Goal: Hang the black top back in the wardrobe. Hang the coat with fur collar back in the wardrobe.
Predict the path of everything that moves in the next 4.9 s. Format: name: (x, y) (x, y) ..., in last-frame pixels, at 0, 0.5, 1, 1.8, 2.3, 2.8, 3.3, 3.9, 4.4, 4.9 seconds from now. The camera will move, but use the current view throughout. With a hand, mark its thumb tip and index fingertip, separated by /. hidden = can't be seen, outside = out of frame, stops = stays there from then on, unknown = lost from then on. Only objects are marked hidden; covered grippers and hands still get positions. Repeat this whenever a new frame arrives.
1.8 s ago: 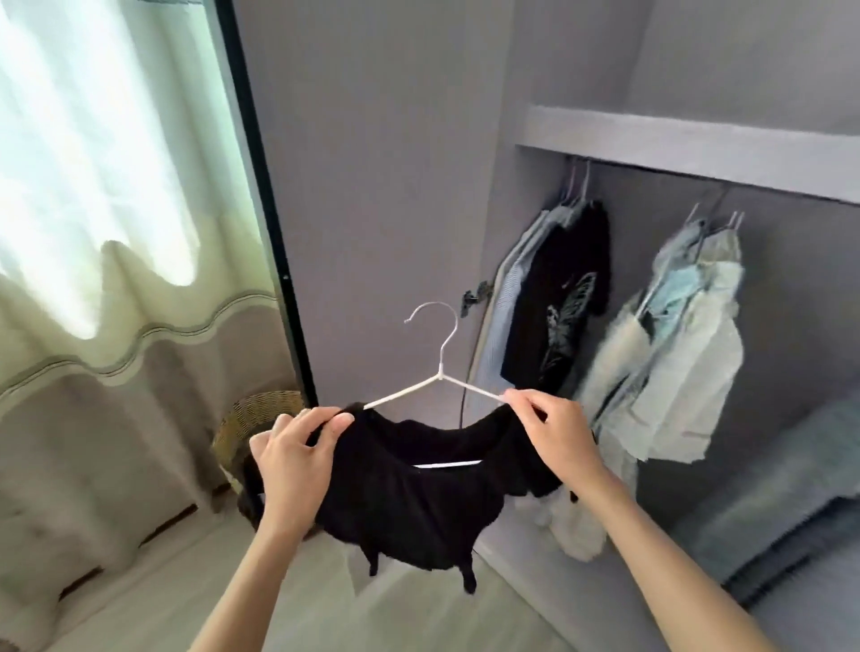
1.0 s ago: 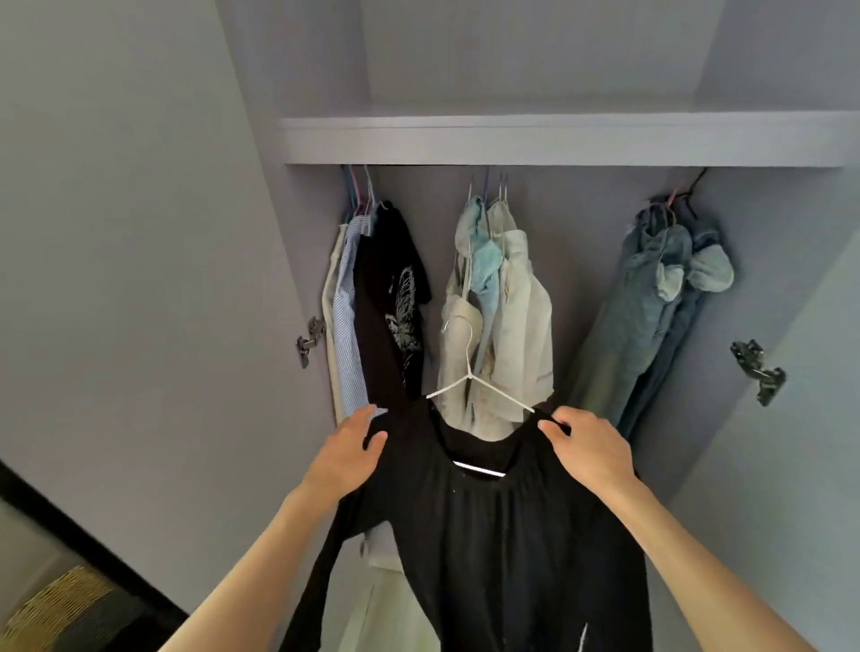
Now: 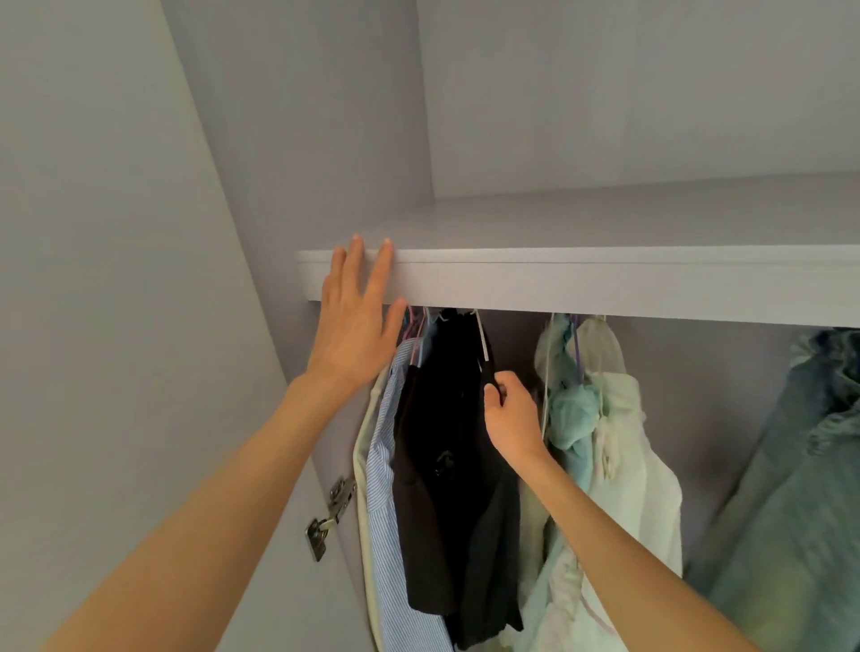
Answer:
black top on white hanger: (484, 504) (461, 478) (449, 476) (437, 485) stops
left hand: (398, 296)/(382, 239) (386, 293)/(381, 243) (387, 292)/(380, 241) outside unknown
right hand: (491, 382)/(487, 377) (453, 381)/(456, 374) (394, 388)/(418, 364) outside unknown

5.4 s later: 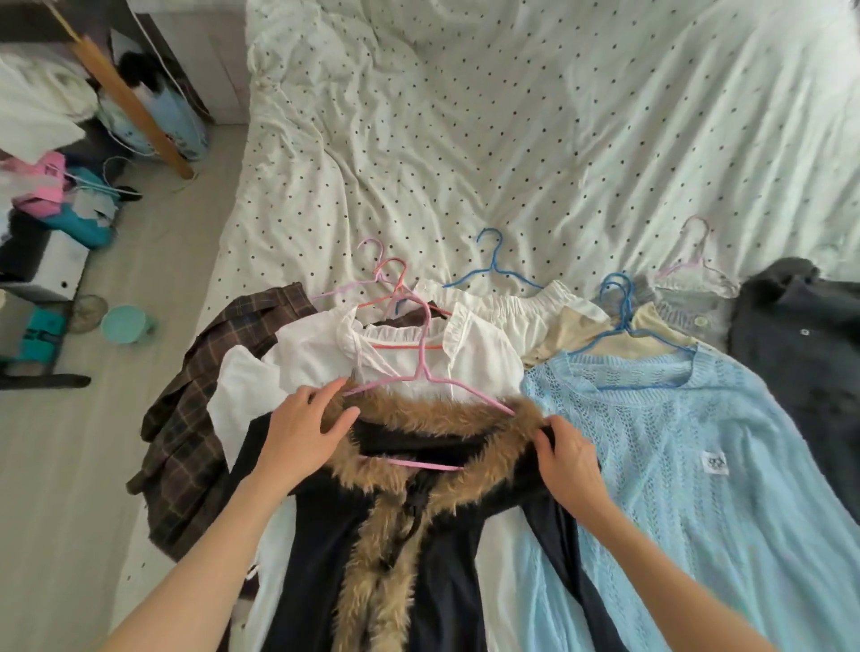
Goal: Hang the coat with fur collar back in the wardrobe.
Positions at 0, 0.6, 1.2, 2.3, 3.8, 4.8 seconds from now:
black coat with fur collar: (403, 538) outside outside hidden hidden hidden
left hand: (354, 404)/(341, 372) outside unknown
right hand: (540, 433)/(543, 438) outside unknown

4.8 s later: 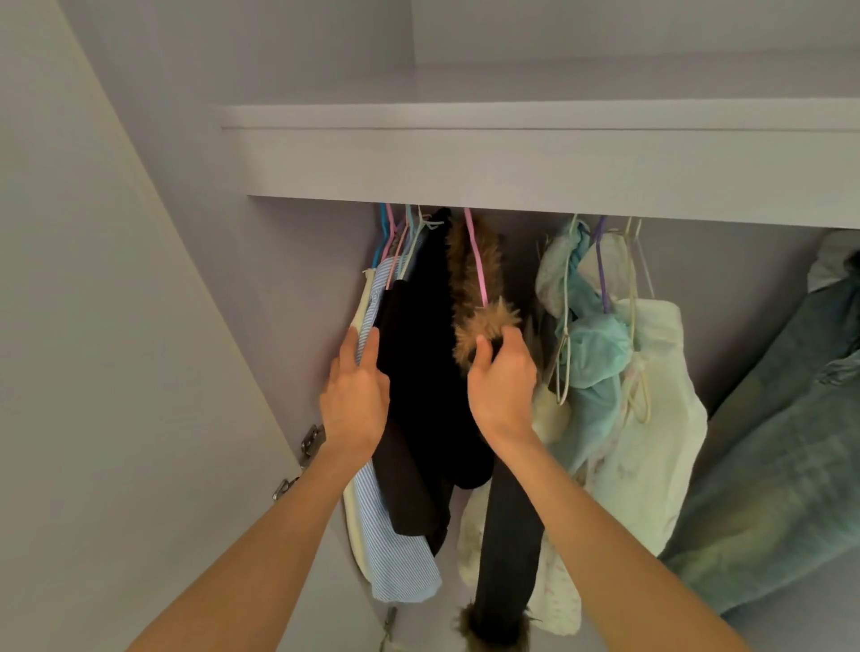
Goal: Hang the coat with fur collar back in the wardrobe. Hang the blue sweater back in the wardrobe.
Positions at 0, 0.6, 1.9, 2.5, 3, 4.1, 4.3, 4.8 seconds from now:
black coat with fur collar: (484, 403) (420, 409) (395, 403) outside stops
left hand: (375, 366)/(369, 326) (375, 365)/(370, 329) (372, 368)/(377, 335) (387, 507)/(367, 452) outside unknown
right hand: (486, 336)/(490, 335) (417, 351)/(421, 351) (393, 306)/(407, 298) (395, 477)/(386, 420) outside unknown

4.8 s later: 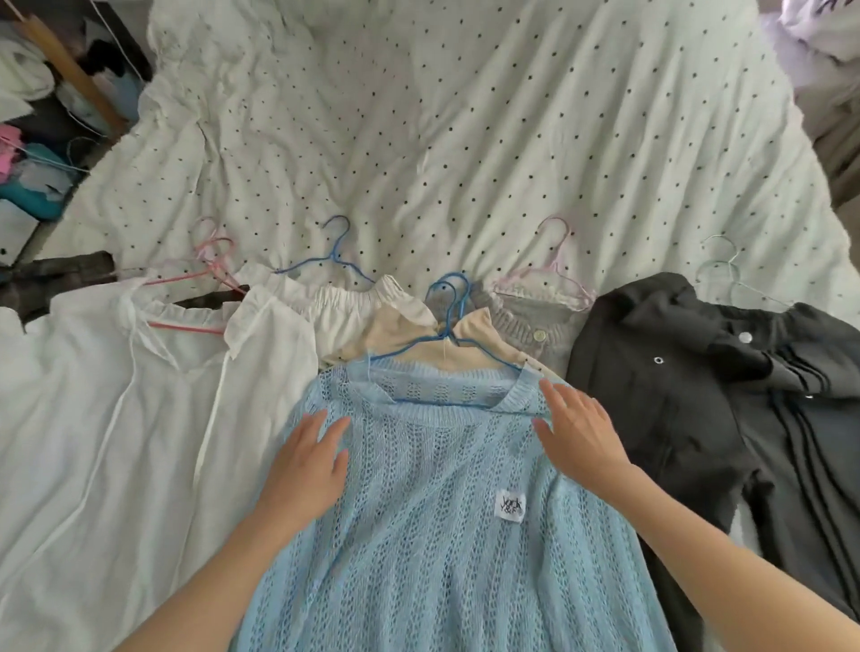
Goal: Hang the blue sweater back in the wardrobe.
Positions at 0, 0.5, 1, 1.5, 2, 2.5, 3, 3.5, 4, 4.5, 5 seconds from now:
light blue knit sweater: (443, 524) (444, 497) (449, 513) outside hidden hidden hidden hidden hidden hidden hidden
left hand: (345, 445)/(344, 411) (372, 386)/(364, 377) (354, 343)/(355, 347) (522, 514)/(528, 507) unknown
right hand: (533, 413)/(543, 371) (532, 379)/(544, 378) (592, 374)/(595, 377) outside unknown

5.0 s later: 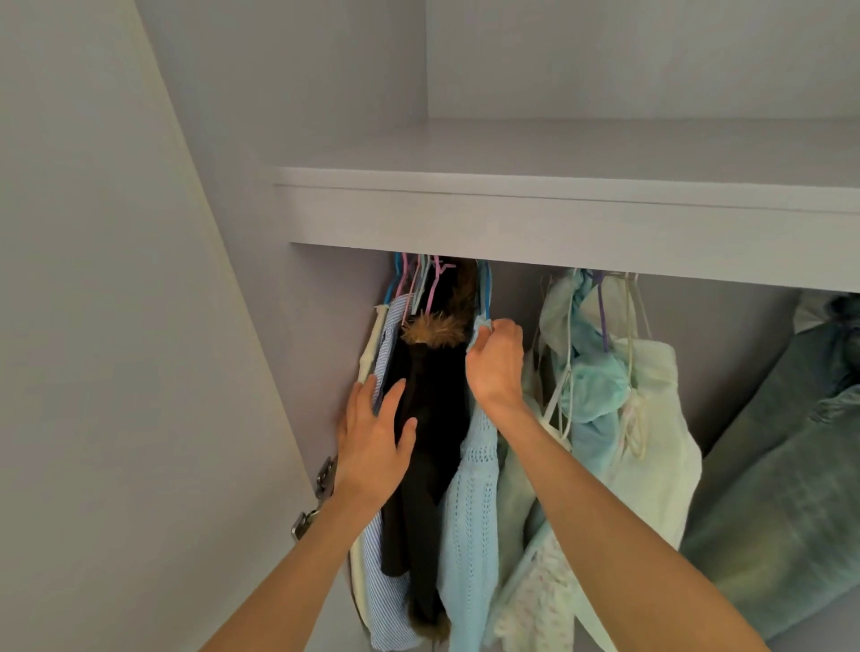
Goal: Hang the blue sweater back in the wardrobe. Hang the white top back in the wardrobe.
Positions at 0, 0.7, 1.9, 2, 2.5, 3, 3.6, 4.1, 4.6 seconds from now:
light blue knit sweater: (473, 497) (450, 456) hidden hidden hidden hidden hidden hidden hidden
left hand: (410, 414)/(398, 372) (412, 435)/(395, 385) unknown
right hand: (490, 324)/(488, 329) (418, 346)/(429, 351) unknown

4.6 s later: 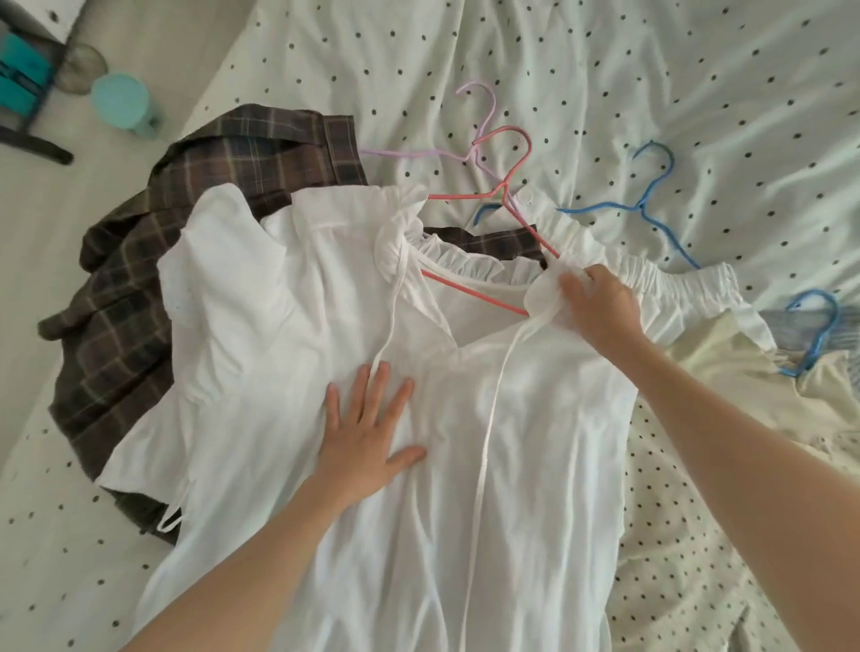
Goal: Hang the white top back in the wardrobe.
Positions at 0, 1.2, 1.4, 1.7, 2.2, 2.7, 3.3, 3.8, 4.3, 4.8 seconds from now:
white top with ruffled collar: (423, 444) hidden hidden hidden outside outside outside outside outside outside

